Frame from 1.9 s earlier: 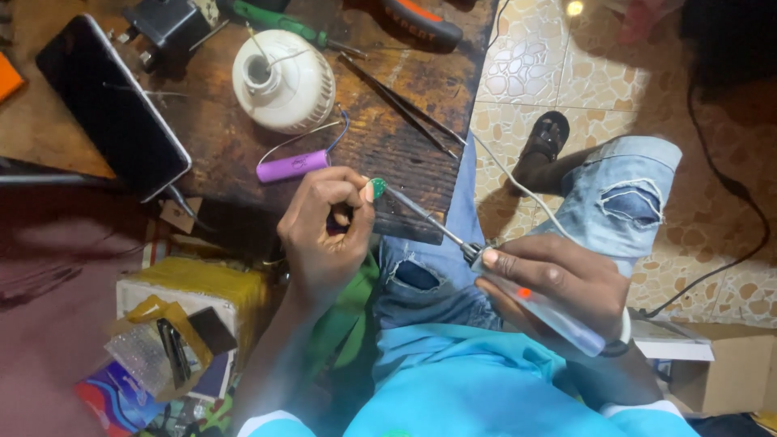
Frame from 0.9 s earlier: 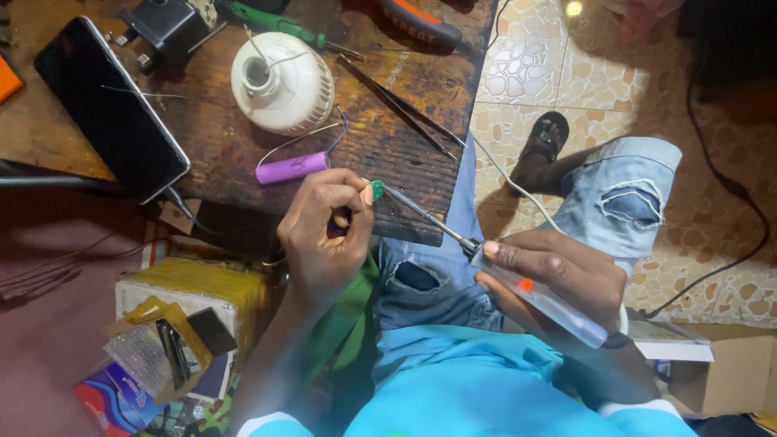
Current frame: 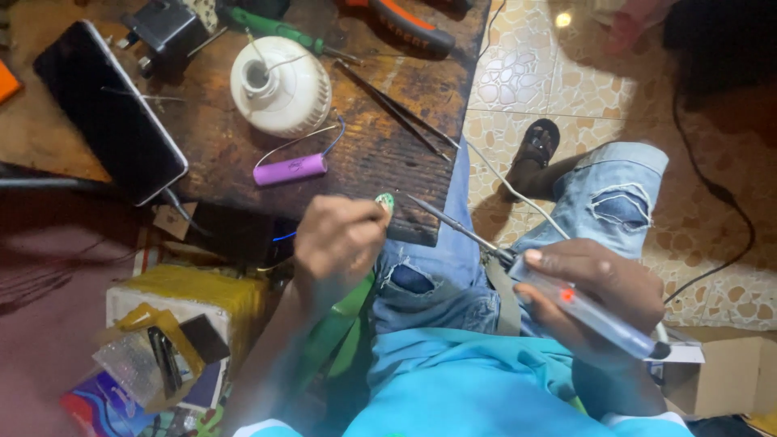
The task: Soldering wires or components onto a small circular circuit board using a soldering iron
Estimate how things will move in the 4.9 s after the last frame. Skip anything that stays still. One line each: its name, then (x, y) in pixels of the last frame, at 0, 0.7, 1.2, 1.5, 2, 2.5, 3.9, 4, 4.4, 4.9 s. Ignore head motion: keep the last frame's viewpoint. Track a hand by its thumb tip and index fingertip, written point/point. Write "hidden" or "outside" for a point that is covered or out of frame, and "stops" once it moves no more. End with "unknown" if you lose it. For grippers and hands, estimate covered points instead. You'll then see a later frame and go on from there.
soldering iron with translucent handle: (524, 271) (525, 257) (536, 250) (540, 256) (483, 254) (480, 248) (526, 267) (529, 268) (520, 265) (518, 260)
small round green circuit board: (384, 203) (394, 203) (393, 204) (388, 205) (368, 185) (368, 185) (387, 197) (393, 195) stops
left hand: (382, 220)/(378, 237) (399, 227)/(396, 243) (393, 227)/(394, 243) (384, 220)/(388, 235) (356, 179)/(353, 194) (356, 177)/(356, 194) (389, 228)/(389, 237) (405, 224)/(398, 234) (417, 228)/(403, 231) (419, 232)/(402, 230)
right hand: (519, 285)/(536, 260) (521, 267)/(533, 241) (532, 262)/(546, 239) (537, 269)/(552, 243) (479, 273)/(490, 235) (473, 267)/(478, 227) (519, 278)/(538, 257) (523, 279)/(541, 255) (516, 280)/(531, 250) (513, 272)/(532, 246)

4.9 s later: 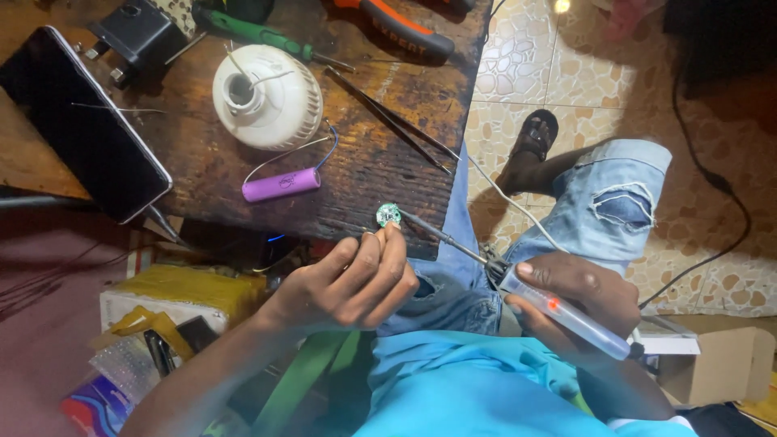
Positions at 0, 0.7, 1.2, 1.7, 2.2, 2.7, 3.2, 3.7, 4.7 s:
soldering iron with translucent handle: (515, 283) (518, 288) (487, 274) (536, 281) (587, 299) (592, 316) (455, 230) (416, 179) (491, 322)
small round green circuit board: (388, 215) (364, 201) (364, 200) (363, 199) (353, 210) (353, 210) (353, 210) (351, 210) (391, 277)
purple cylindrical battery with wires: (280, 185) (280, 185) (280, 185) (280, 185) (280, 185) (290, 199) (299, 213) hidden hidden
left hand: (411, 259)/(393, 255) (354, 212)/(341, 235) (354, 201)/(333, 232) (348, 199)/(333, 214) (307, 183)/(280, 172) (316, 167)/(303, 160) (324, 210)/(311, 203) (313, 208)/(311, 197) (306, 202)/(306, 198)
right hand: (510, 295)/(529, 269) (512, 303)/(535, 277) (484, 295)/(501, 264) (532, 297)/(553, 268) (593, 315)/(603, 284) (594, 333)/(606, 302) (386, 263)/(427, 278) (361, 225)/(378, 219) (459, 333)/(425, 284)

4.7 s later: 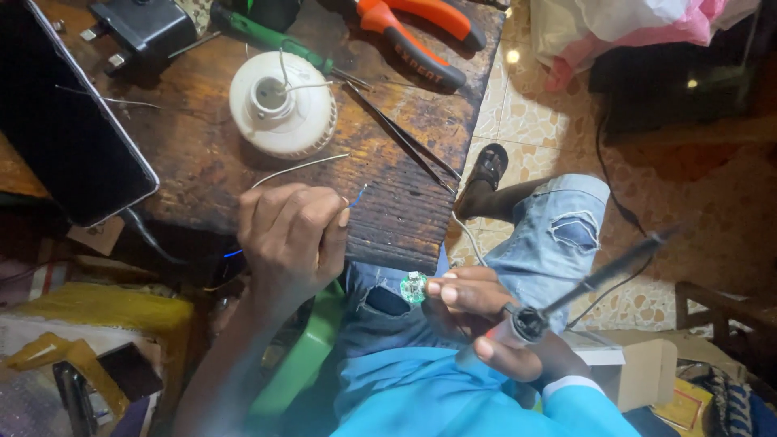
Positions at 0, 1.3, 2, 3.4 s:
soldering iron with translucent handle: (515, 329) (442, 173) (482, 180) (505, 250)
small round green circuit board: (414, 288) (374, 217) (373, 204) (354, 184)
purple cylindrical battery with wires: hidden (269, 190) (265, 201) (243, 190)
left hand: (342, 209)/(337, 205) (374, 230)/(369, 229) (377, 222)/(371, 224) (342, 192)/(348, 195)
right hand: (482, 342)/(448, 294) (387, 215)/(403, 191) (409, 223)/(445, 194) (513, 269)/(530, 241)

